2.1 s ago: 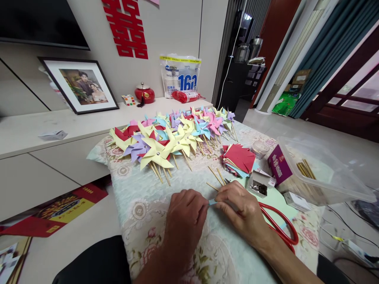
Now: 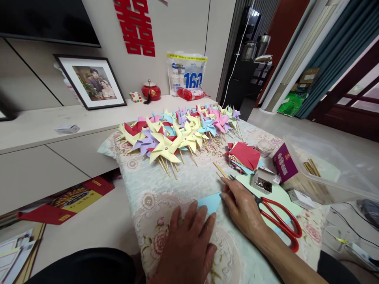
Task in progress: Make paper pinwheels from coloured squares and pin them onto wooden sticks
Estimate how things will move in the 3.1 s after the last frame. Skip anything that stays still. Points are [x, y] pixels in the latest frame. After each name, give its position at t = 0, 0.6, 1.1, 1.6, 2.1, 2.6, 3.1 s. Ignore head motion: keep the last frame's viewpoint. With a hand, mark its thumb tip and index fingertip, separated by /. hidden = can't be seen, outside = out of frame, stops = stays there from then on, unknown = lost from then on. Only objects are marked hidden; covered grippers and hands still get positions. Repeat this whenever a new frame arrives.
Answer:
light blue folded paper square: [210, 203] [207, 202] [209, 203] [204, 203] [206, 204] [215, 196] [210, 194]
red-handled scissors: [264, 204] [264, 204] [264, 204] [264, 204] [264, 204] [264, 204] [253, 198]
left hand: [215, 241]/[216, 217] [214, 242]/[213, 215] [210, 238]/[210, 212] [196, 217]/[203, 206] [188, 210]/[204, 194] [211, 206]/[216, 200] [200, 194]/[207, 177]
right hand: [226, 194]/[219, 180] [228, 224]/[208, 211] [232, 222]/[215, 209] [221, 216]/[207, 205] [222, 203]/[213, 204] [227, 193]/[220, 188] [257, 206]/[251, 201]

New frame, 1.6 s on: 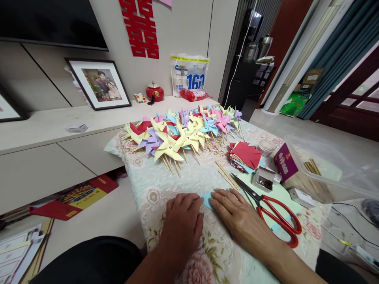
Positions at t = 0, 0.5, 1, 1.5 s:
light blue folded paper square: [207, 200] [208, 200] [217, 193] [212, 191]
red-handled scissors: [263, 203] [263, 203] [263, 203] [254, 195]
left hand: [199, 212]/[206, 202] [192, 206]/[206, 190] [213, 202]/[218, 197] [202, 191]/[209, 175]
right hand: [223, 212]/[210, 201] [224, 199]/[215, 201] [229, 189]/[222, 185] [258, 203]/[252, 198]

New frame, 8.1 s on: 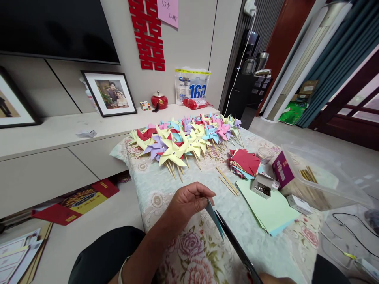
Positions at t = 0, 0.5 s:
light blue folded paper square: [214, 219] [215, 204]

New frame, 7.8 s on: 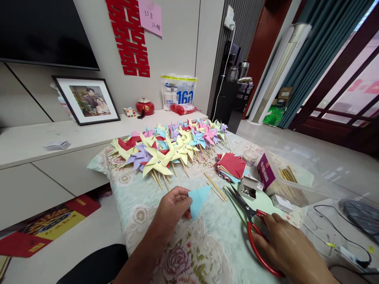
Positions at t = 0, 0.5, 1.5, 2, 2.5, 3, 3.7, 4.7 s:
light blue folded paper square: [199, 200] [204, 197] [213, 199] [209, 197] [210, 197] [210, 198] [209, 202] [209, 209]
left hand: [195, 198]/[192, 197] [200, 198]/[198, 193] [211, 200]/[207, 201] [206, 198]/[202, 197] [208, 196]/[205, 198] [208, 196]/[206, 199] [203, 192]/[208, 197] [211, 207]/[212, 197]
right hand: [256, 230]/[261, 229] [227, 204]/[227, 208] [211, 199]/[223, 207] [214, 193]/[217, 207] [215, 190]/[216, 207] [214, 195]/[212, 204] [213, 197]/[211, 202] [213, 195]/[213, 197]

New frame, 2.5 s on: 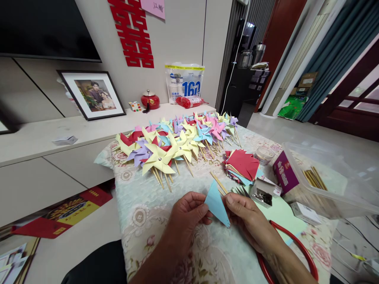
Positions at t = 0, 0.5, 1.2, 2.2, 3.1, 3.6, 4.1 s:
light blue folded paper square: [216, 204] [216, 205] [215, 209] [215, 217] [215, 222] [215, 220] [208, 209]
left hand: [214, 204]/[210, 203] [214, 203]/[212, 205] [207, 198]/[214, 204] [217, 217]/[218, 204] [215, 209]/[212, 206] [216, 207]/[210, 205] [208, 198]/[202, 197]
right hand: [223, 196]/[224, 215] [221, 203]/[219, 212] [219, 204]/[217, 209] [220, 202]/[220, 203] [223, 204]/[219, 207] [224, 202]/[219, 206] [219, 224]/[209, 200]

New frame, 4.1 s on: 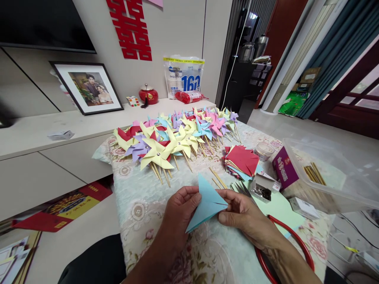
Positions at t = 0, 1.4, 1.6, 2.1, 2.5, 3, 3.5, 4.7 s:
light blue folded paper square: [207, 204] [207, 202] [208, 203] [208, 203] [210, 204] [213, 207] [220, 214] [220, 200]
left hand: [207, 193]/[201, 192] [204, 192]/[200, 190] [206, 192]/[201, 191] [206, 193]/[200, 192] [205, 194]/[201, 192] [208, 195]/[205, 194] [215, 201]/[211, 199] [213, 200]/[209, 198]
right hand: [217, 219]/[208, 195] [217, 216]/[209, 200] [218, 217]/[209, 199] [218, 220]/[209, 199] [216, 218]/[208, 196] [217, 221]/[209, 198] [215, 219]/[208, 195] [215, 209]/[215, 196]

